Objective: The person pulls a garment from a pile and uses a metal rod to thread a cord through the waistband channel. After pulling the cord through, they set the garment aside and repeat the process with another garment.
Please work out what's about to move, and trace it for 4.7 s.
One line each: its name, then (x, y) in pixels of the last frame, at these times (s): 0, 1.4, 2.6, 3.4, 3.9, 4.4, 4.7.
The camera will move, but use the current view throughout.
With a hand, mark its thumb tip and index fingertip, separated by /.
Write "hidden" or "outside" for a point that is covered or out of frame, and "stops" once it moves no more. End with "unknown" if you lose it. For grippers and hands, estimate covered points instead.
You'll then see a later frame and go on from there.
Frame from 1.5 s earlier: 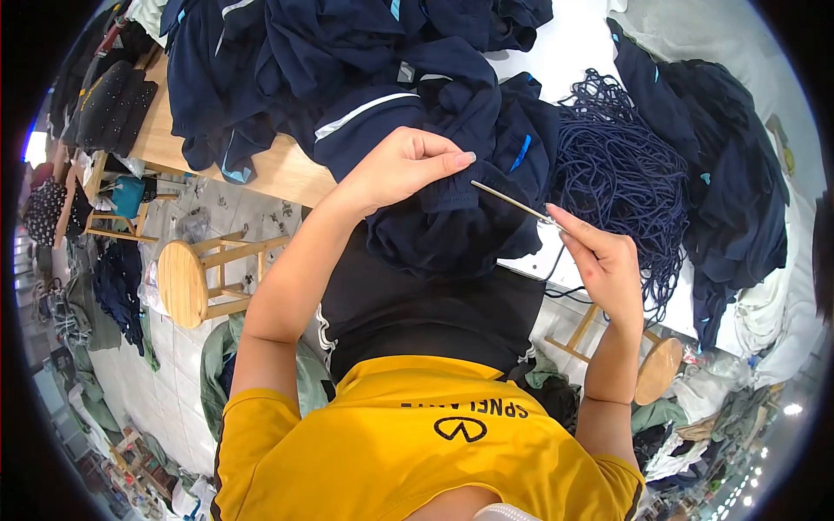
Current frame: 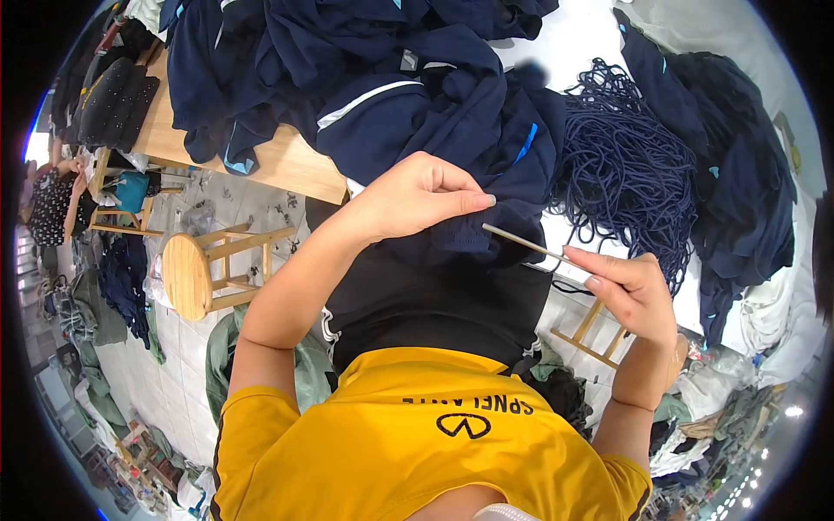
navy shorts with blue trim: (485, 208) (489, 209) (501, 214) (495, 207) (499, 219) (503, 212) (532, 215)
thin metal threading rod: (526, 244) (538, 251) (525, 285) hidden hidden hidden hidden
navy drawstring cord: (560, 283) (559, 297) (567, 295) hidden hidden hidden (609, 285)
left hand: (485, 206)/(484, 212) (480, 207)/(485, 212) (495, 293)/(503, 263) (472, 272)/(477, 259) (439, 232)/(448, 217) (453, 192)/(468, 177) (459, 219)/(459, 210)
right hand: (587, 282)/(570, 247) (592, 277)/(565, 265) (525, 299)/(535, 225) (484, 271)/(493, 239) (535, 222)/(517, 231) (510, 235)/(530, 168) (627, 183)/(633, 189)

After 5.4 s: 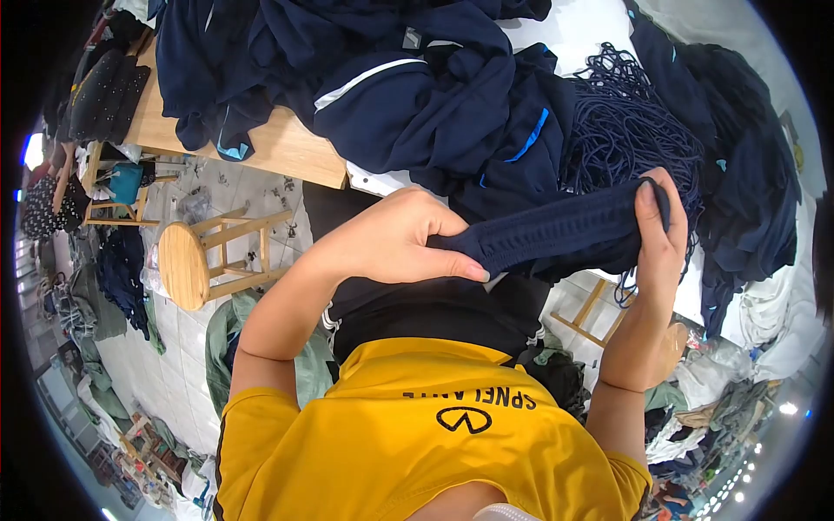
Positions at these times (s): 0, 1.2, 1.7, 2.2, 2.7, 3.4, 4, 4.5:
navy shorts with blue trim: (534, 215) (537, 247) (529, 226) (506, 224) (485, 181) (530, 229) (519, 241) (507, 249)
navy drawstring cord: (622, 287) hidden hidden hidden hidden (615, 304) hidden hidden
left hand: (477, 277)/(468, 255) (531, 203)/(531, 181) (468, 249)/(470, 227) (491, 278)/(476, 256) (373, 154)/(368, 134) (473, 254)/(472, 246) (467, 274)/(461, 261) (467, 285)/(477, 269)
right hand: (640, 183)/(636, 173) (580, 226)/(580, 188) (627, 223)/(629, 218) (541, 274)/(526, 198) (593, 256)/(615, 181) (637, 217)/(648, 222) (616, 241)/(629, 244) (596, 295)/(571, 262)

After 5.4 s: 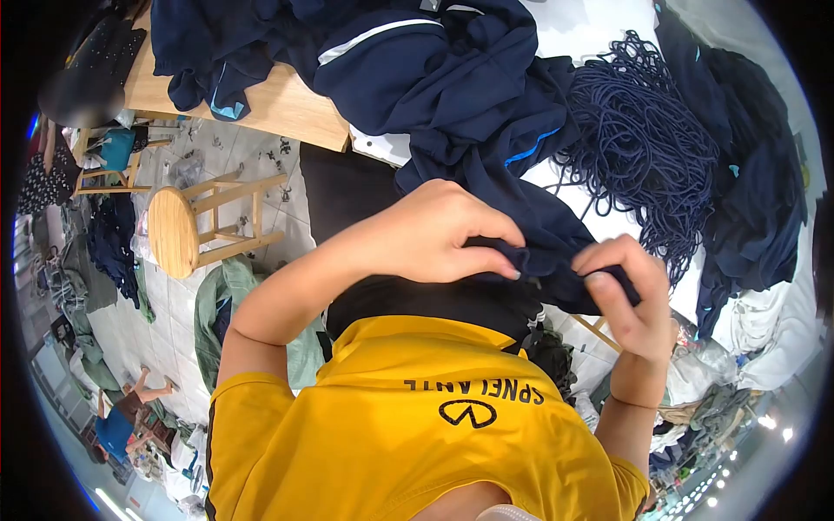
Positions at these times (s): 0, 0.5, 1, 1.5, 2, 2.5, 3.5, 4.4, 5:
navy shorts with blue trim: (521, 215) (442, 152) (522, 211) (529, 218) (460, 154) (533, 211) (494, 214) (526, 200) (531, 235)
navy drawstring cord: hidden (395, 185) (462, 205) (516, 223) (558, 239) hidden hidden hidden hidden
left hand: (493, 270)/(503, 247) (219, 55)/(254, 15) (505, 193)/(501, 162) (504, 247)/(507, 226) (384, 121)/(399, 106) (501, 188)/(504, 171) (468, 257)/(467, 240) (548, 103)/(577, 81) (460, 238)/(476, 226)
right hand: (584, 279)/(583, 264) (536, 265)/(581, 186) (627, 233)/(625, 220) (560, 267)/(590, 210) (598, 225)/(634, 150) (622, 219)/(630, 209) (602, 219)/(599, 222) (607, 219)/(661, 153) (663, 214)/(674, 227)

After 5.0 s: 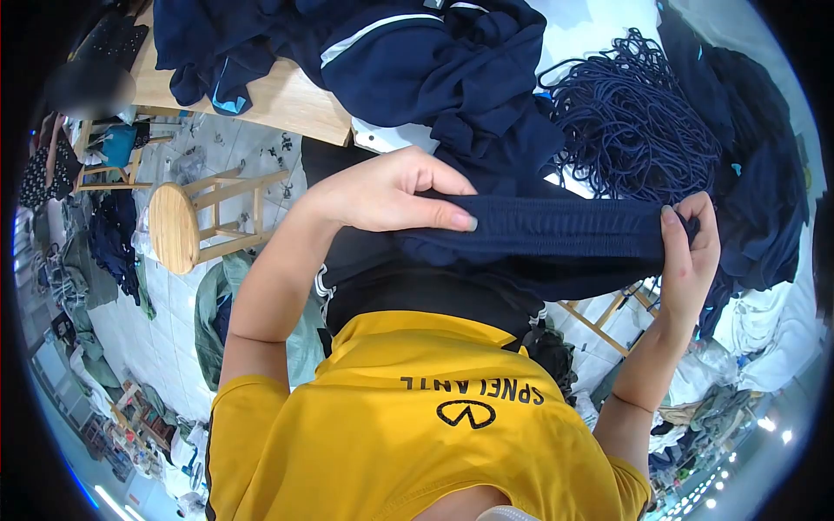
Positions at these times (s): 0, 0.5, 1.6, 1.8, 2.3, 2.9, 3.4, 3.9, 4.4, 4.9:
navy shorts with blue trim: (534, 228) (524, 231) (539, 256) (543, 232) (531, 234) (514, 226) (517, 205) (460, 126) (645, 194) (553, 189)
thin metal threading rod: hidden hidden hidden hidden hidden hidden (487, 182) (101, 129) (87, 113) (371, 4)
navy drawstring cord: hidden hidden hidden hidden hidden hidden hidden (638, 254) (492, 174) (477, 174)
left hand: (463, 230)/(479, 219) (483, 266)/(472, 245) (555, 205)/(571, 191) (516, 196)/(527, 164) (481, 247)/(486, 244) (499, 261)/(499, 257) (456, 192)/(466, 140) unknown
right hand: (667, 209)/(678, 221) (622, 217)/(646, 217) (588, 244)/(608, 191) (613, 229)/(627, 232) (611, 237)/(620, 249) (558, 253)/(594, 265) (561, 212)/(580, 235) (644, 144)/(696, 100) (733, 159)/(742, 137) (532, 126)/(510, 101)

